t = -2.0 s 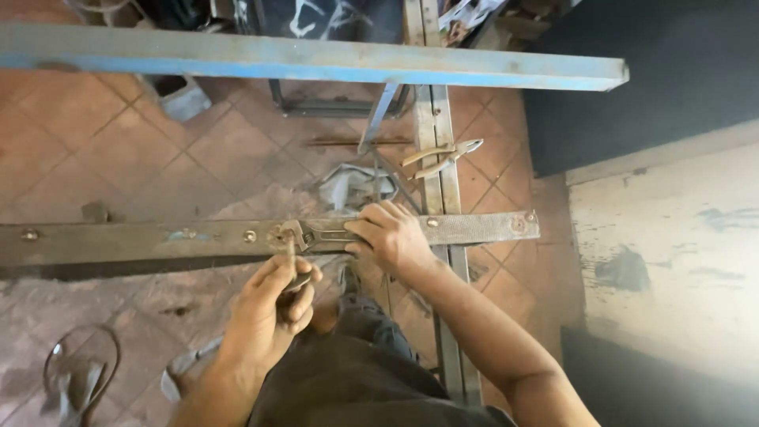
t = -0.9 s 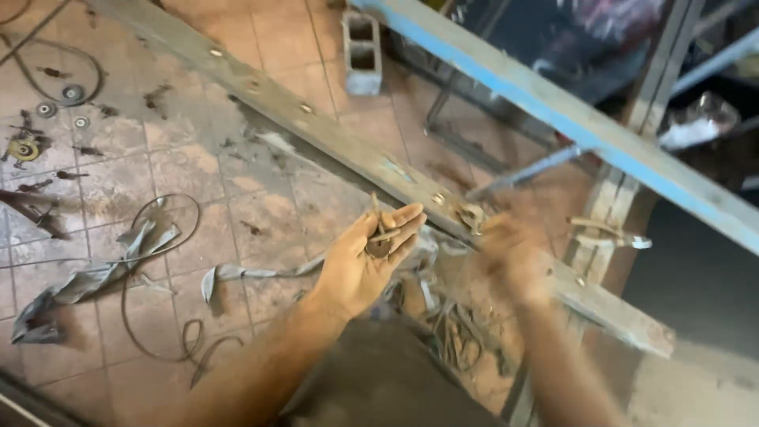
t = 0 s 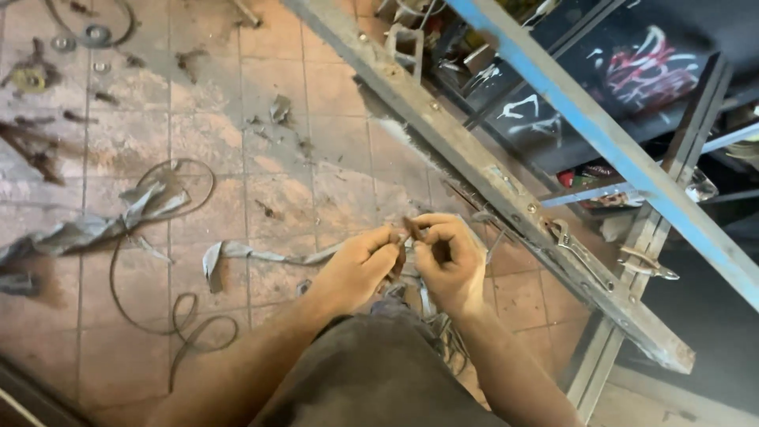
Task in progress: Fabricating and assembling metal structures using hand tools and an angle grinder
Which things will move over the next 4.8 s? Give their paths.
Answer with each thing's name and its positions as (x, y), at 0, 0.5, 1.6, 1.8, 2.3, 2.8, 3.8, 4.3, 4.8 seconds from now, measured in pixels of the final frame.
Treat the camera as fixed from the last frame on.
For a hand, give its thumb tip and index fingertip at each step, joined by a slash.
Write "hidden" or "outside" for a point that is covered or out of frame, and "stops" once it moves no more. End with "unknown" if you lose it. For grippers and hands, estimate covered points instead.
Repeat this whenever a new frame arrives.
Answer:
threaded bolt tool with metal handle: (404, 237) (396, 240) (368, 237) (368, 233) (362, 241) (344, 242) (170, 58) outside outside
left hand: (396, 246)/(402, 260) (382, 254)/(386, 272) (353, 219)/(354, 232) (354, 221)/(356, 235) (351, 217)/(351, 236) (327, 219)/(331, 237) (149, 42)/(156, 59) outside outside
right hand: (415, 240)/(425, 246) (415, 249)/(407, 230) (395, 266)/(392, 263) (386, 248)/(383, 226) (374, 245)/(378, 234) (356, 248)/(364, 234) (173, 53)/(172, 40) outside outside

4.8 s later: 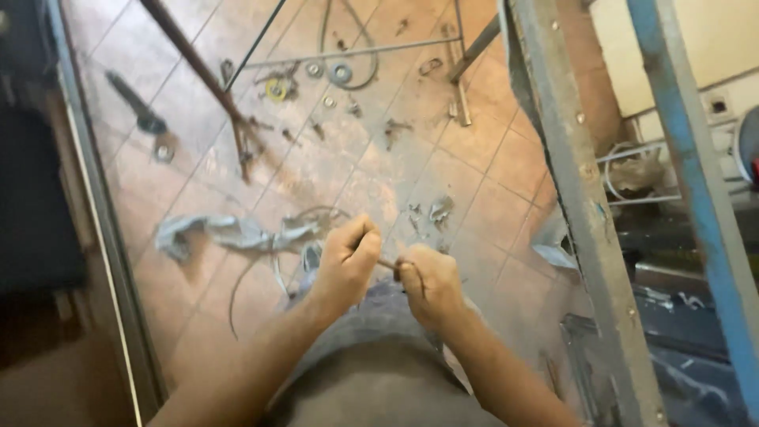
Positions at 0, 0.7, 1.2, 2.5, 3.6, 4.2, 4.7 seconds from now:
threaded bolt tool with metal handle: (385, 263) (366, 187) (397, 175) (406, 170) (406, 252) outside outside
left hand: (375, 234)/(373, 253) (357, 160)/(353, 180) (389, 147)/(384, 166) (399, 141)/(396, 162) (414, 246)/(418, 249) outside outside
right hand: (405, 261)/(398, 274) (366, 187)/(374, 184) (411, 171)/(409, 201) (421, 193)/(416, 171) (395, 297)/(395, 285) outside outside

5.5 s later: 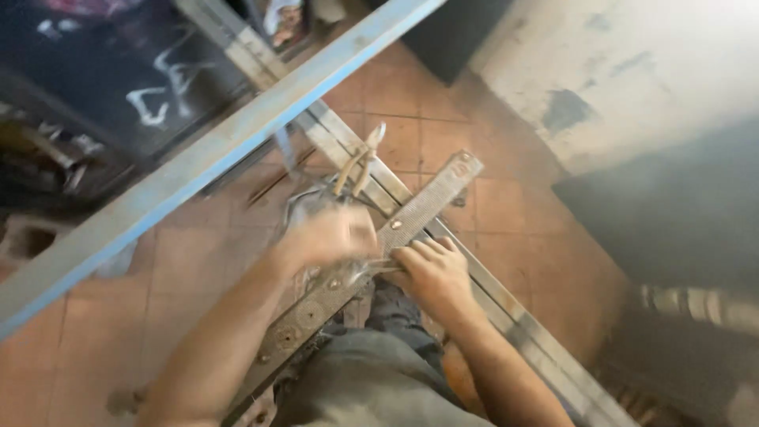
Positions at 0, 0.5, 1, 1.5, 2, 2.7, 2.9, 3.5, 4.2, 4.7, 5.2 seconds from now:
threaded bolt tool with metal handle: (362, 268) hidden hidden hidden hidden outside outside outside stops
adjustable wrench: (385, 266) (373, 154) outside outside outside outside outside outside outside stops
pliers with tan handles: (361, 160) (290, 157) outside outside outside outside outside outside outside stops
left hand: (388, 254)/(371, 248) (280, 183)/(289, 202) outside outside outside outside outside outside outside outside outside
right hand: (386, 271)/(392, 257) (376, 186)/(367, 184) outside outside outside outside outside outside outside outside outside

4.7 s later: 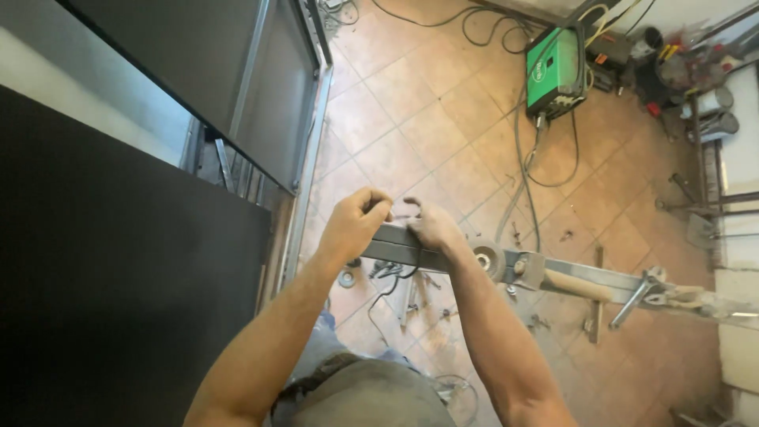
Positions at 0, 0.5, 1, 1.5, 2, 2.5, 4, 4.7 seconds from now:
corded angle grinder: (384, 269) (351, 264) (376, 373) outside outside outside outside outside
left hand: (389, 206)/(394, 206) (341, 254)/(341, 226) (337, 231)/(335, 220) (384, 338)/(371, 344) outside outside outside outside
right hand: (409, 220)/(403, 201) (363, 241)/(352, 236) outside outside outside outside outside outside

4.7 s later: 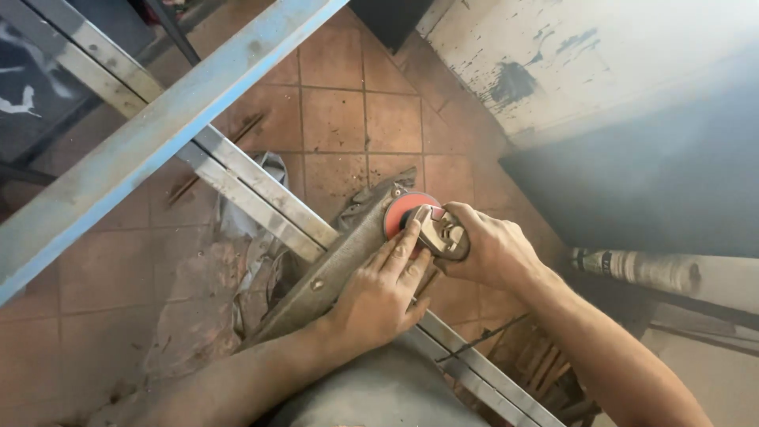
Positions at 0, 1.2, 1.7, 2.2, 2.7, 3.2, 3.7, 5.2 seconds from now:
corded angle grinder: (433, 231) (430, 224) (430, 226) (426, 224) (426, 222) (426, 218) (426, 218) (389, 403)
left hand: (423, 297)/(428, 250) (431, 287)/(431, 241) (436, 278)/(431, 236) (432, 277)/(427, 234) (430, 277)/(422, 230) (428, 272)/(423, 225) (433, 280)/(425, 224) outside
right hand: (441, 270)/(445, 211) (442, 262)/(443, 208) (442, 263)/(443, 208) (436, 262)/(439, 207) (436, 256)/(440, 203) (438, 255)/(440, 201) (432, 256)/(439, 199) (386, 417)/(373, 351)

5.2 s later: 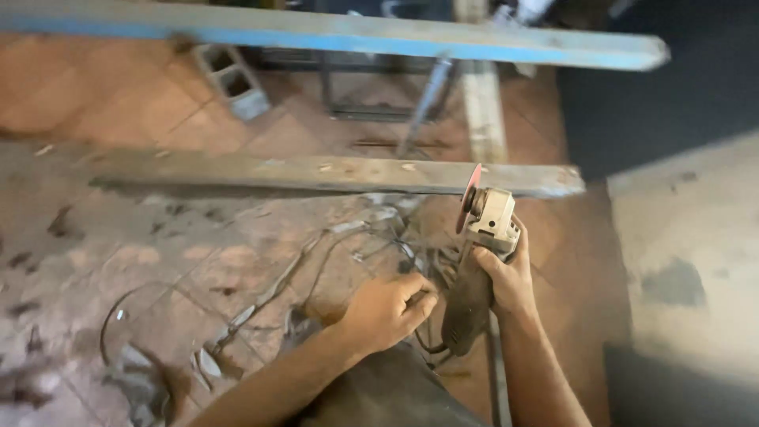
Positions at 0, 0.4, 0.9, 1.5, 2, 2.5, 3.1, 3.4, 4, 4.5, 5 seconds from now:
corded angle grinder: (480, 255) (157, 329) outside outside outside outside outside outside outside outside outside
left hand: (430, 298)/(430, 295) (159, 399)/(189, 360) outside outside outside outside outside outside outside outside outside
right hand: (478, 252)/(501, 214) (138, 327)/(169, 270) outside outside outside outside outside outside outside outside outside

